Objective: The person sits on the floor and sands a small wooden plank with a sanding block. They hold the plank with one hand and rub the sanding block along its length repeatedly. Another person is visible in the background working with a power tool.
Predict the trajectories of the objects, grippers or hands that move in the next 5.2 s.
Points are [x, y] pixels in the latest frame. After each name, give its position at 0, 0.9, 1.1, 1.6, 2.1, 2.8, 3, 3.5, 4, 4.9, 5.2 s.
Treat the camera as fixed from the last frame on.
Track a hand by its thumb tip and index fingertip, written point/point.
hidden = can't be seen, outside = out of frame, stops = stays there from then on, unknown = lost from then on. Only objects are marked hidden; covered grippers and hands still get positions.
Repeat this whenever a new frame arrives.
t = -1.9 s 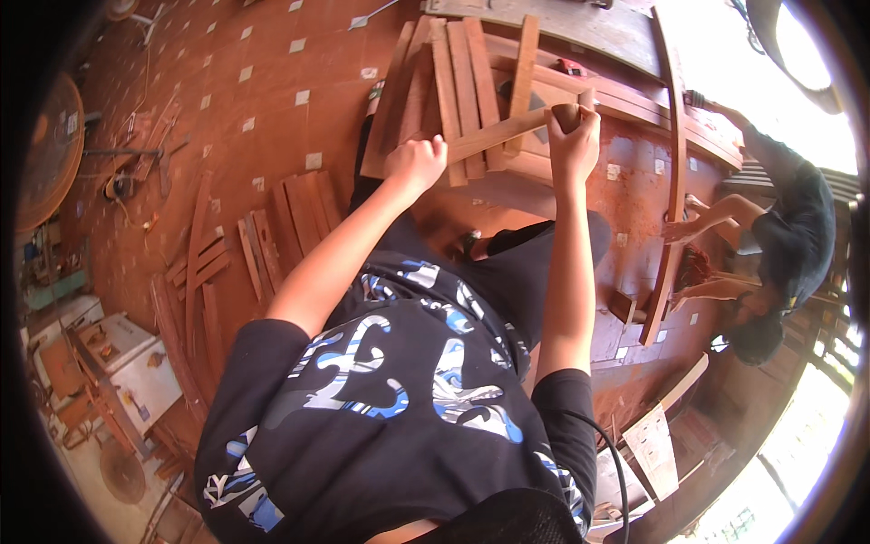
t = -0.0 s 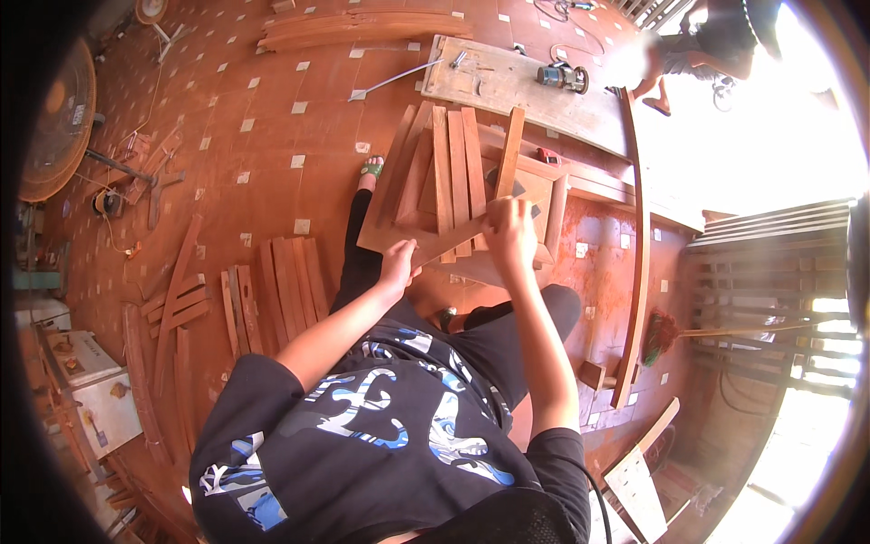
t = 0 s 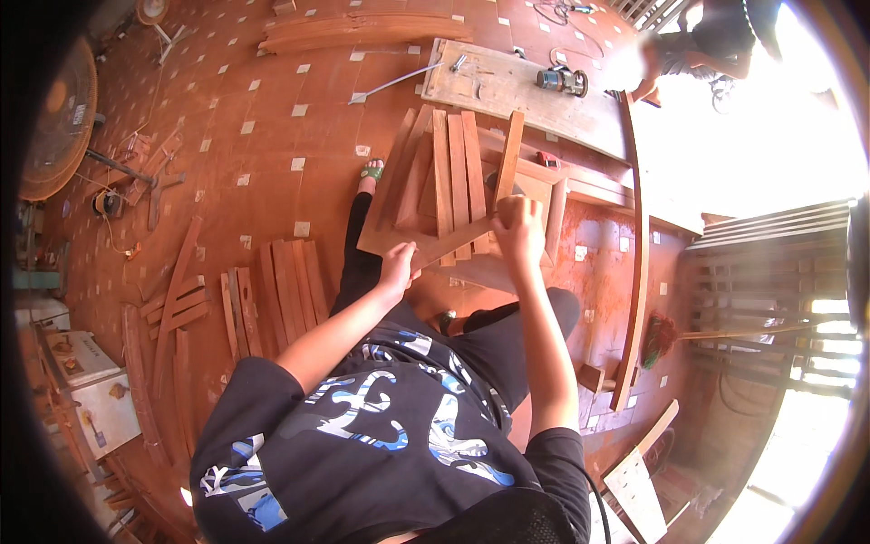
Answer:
short wooden plank: [469, 233] [470, 228] [472, 226] [477, 224] [473, 226] [476, 225] [478, 224] [483, 225] [483, 222] [491, 232] [489, 232]
brown sanding block: [510, 211] [513, 206] [466, 240] [520, 202] [514, 220] [456, 245] [531, 204] [432, 260] [536, 201] [539, 248] [539, 249]
right hand: [492, 221]/[510, 204] [498, 210]/[524, 193] [455, 245]/[477, 220] [507, 206]/[529, 192] [501, 222]/[521, 204] [454, 248]/[466, 224] [518, 206]/[540, 194] [430, 271]/[447, 239] [522, 202]/[547, 194] [560, 245]/[537, 235] [558, 245]/[532, 232]

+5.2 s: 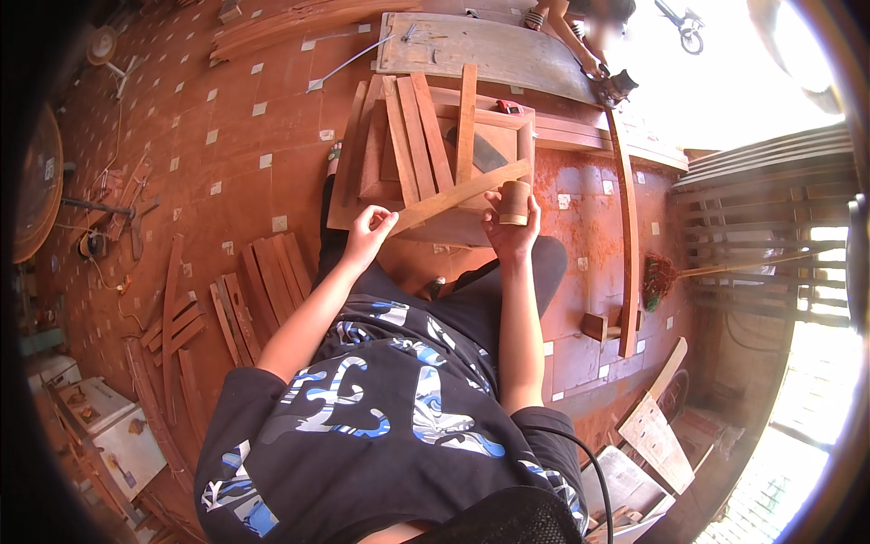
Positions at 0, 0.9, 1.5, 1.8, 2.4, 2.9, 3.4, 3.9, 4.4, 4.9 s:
brown sanding block: [514, 203] [511, 198] [487, 184] [437, 201] [499, 176] [459, 178] [388, 224] [494, 167] [488, 168] [392, 228]
left hand: [396, 214]/[392, 217] [392, 210]/[387, 226] [395, 212]/[387, 231] [394, 211]/[381, 236] [392, 210]/[385, 230] [375, 206]/[380, 230] stops
right hand: [534, 196]/[504, 187] [517, 199]/[507, 198] [474, 200]/[503, 180] [431, 220]/[448, 192] [483, 186]/[510, 170] [449, 193]/[472, 169] [391, 247]/[401, 210] [476, 180]/[508, 162] [476, 179]/[498, 169] [393, 249]/[410, 221]

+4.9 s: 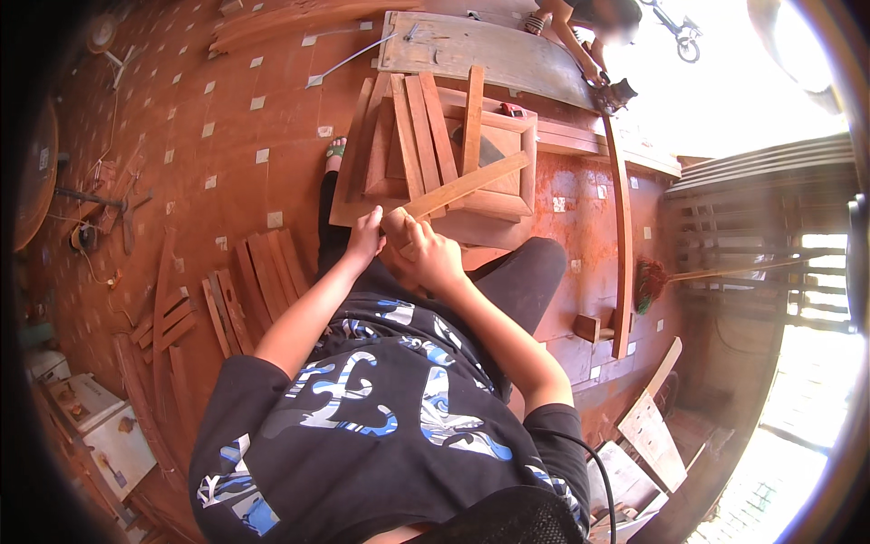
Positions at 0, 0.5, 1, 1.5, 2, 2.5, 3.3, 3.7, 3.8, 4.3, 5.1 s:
brown sanding block: [397, 226] [511, 164] [448, 187] [474, 176] [487, 171] [412, 201] [449, 181] [411, 202] [452, 182] [517, 151] [515, 155]
right hand: [398, 247]/[415, 219] [491, 174]/[522, 165] [442, 202]/[460, 189] [456, 193]/[484, 179] [475, 187]/[497, 176] [411, 220]/[433, 200] [435, 201]/[466, 187] [406, 223]/[433, 206] [440, 201]/[470, 188] [503, 159]/[535, 145] [503, 159]/[527, 154]

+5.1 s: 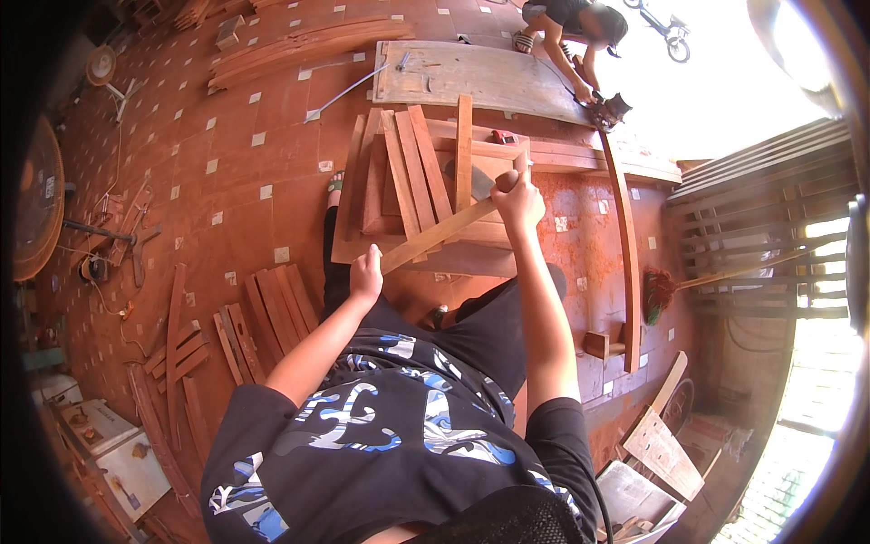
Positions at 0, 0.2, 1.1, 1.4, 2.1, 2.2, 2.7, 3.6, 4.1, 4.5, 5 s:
brown sanding block: [507, 182] [506, 185] [394, 245] [426, 235] [410, 250] [448, 231] [390, 249] [492, 213] [426, 230] [448, 227] [503, 208]
left hand: [374, 244]/[380, 257] [374, 243]/[380, 256] [364, 235]/[384, 261] [369, 234]/[383, 261] [367, 234]/[376, 227] [371, 233]/[376, 226] [368, 238]/[372, 229] [367, 233]/[376, 228] [364, 233]/[379, 233] [366, 233]/[388, 244] [370, 232]/[382, 246]
right hand: [495, 187]/[519, 180] [495, 189]/[516, 185] [385, 258]/[403, 227] [423, 248]/[435, 210] [406, 264]/[416, 232] [440, 244]/[457, 220] [391, 270]/[401, 241] [476, 228]/[496, 211] [424, 249]/[439, 228] [439, 241]/[457, 226] [489, 217]/[509, 204]

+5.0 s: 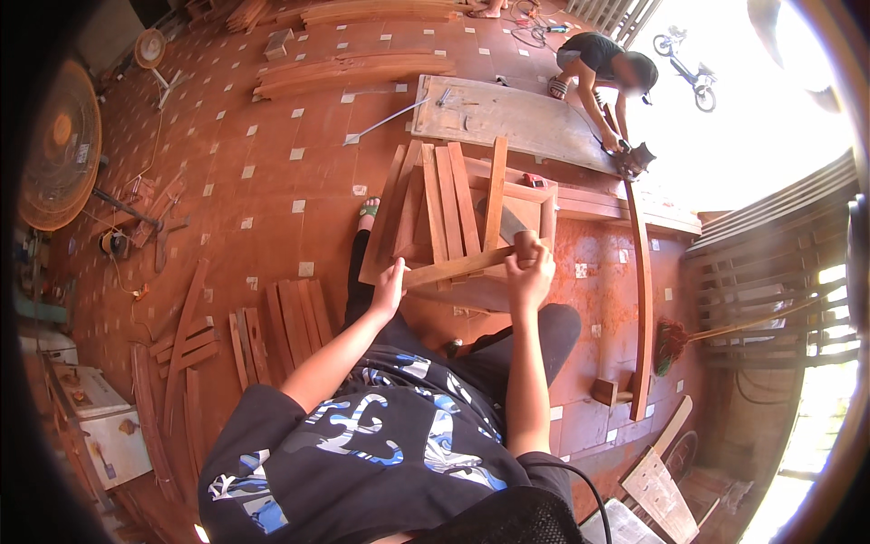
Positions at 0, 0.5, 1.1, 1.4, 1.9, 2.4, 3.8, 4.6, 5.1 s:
brown sanding block: [526, 248] [431, 273] [494, 252] [426, 269] [541, 236] [411, 282] [509, 249] [512, 253] [433, 271]
left hand: [398, 257]/[408, 272] [398, 257]/[410, 279] [398, 263]/[407, 278] [398, 260]/[408, 276] [401, 257]/[407, 275] [397, 256]/[409, 275] [410, 261]/[409, 280] [421, 273]/[413, 284] [411, 267]/[408, 280]
right hand: [513, 255]/[533, 244] [428, 289]/[440, 267] [488, 261]/[509, 248] [424, 288]/[435, 268] [529, 240]/[551, 235] [411, 301]/[421, 280] [494, 262]/[515, 250] [498, 261]/[521, 251] [432, 289]/[448, 271]

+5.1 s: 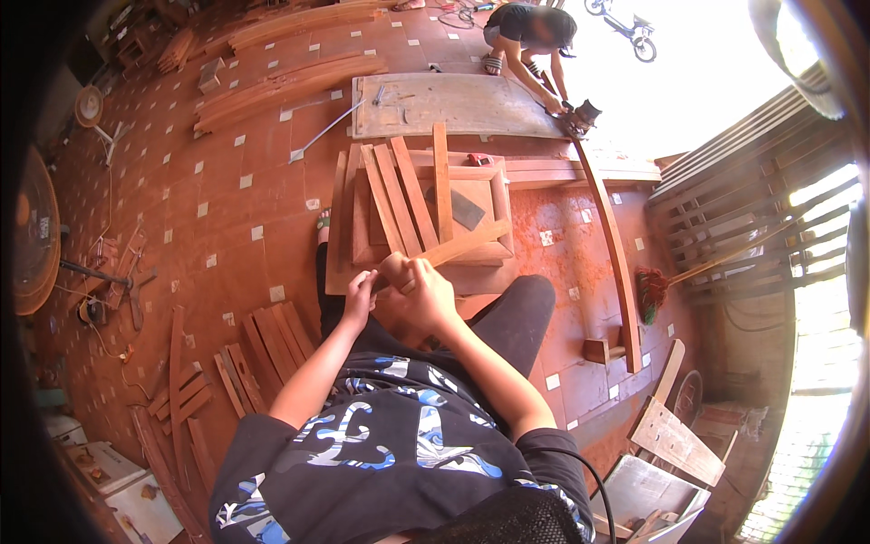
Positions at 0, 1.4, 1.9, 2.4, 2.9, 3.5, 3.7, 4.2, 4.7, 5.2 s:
brown sanding block: [396, 269] [384, 281] [475, 231] [422, 250] [453, 243] [477, 233] [465, 244] [461, 244] [395, 278] [492, 234]
right hand: [398, 287]/[410, 266] [384, 302]/[396, 277] [461, 242]/[484, 229] [415, 265]/[431, 252] [438, 257]/[456, 244] [464, 243]/[488, 232] [449, 255]/[470, 242] [450, 257]/[467, 244] [396, 296]/[404, 274] [477, 244]/[498, 233]

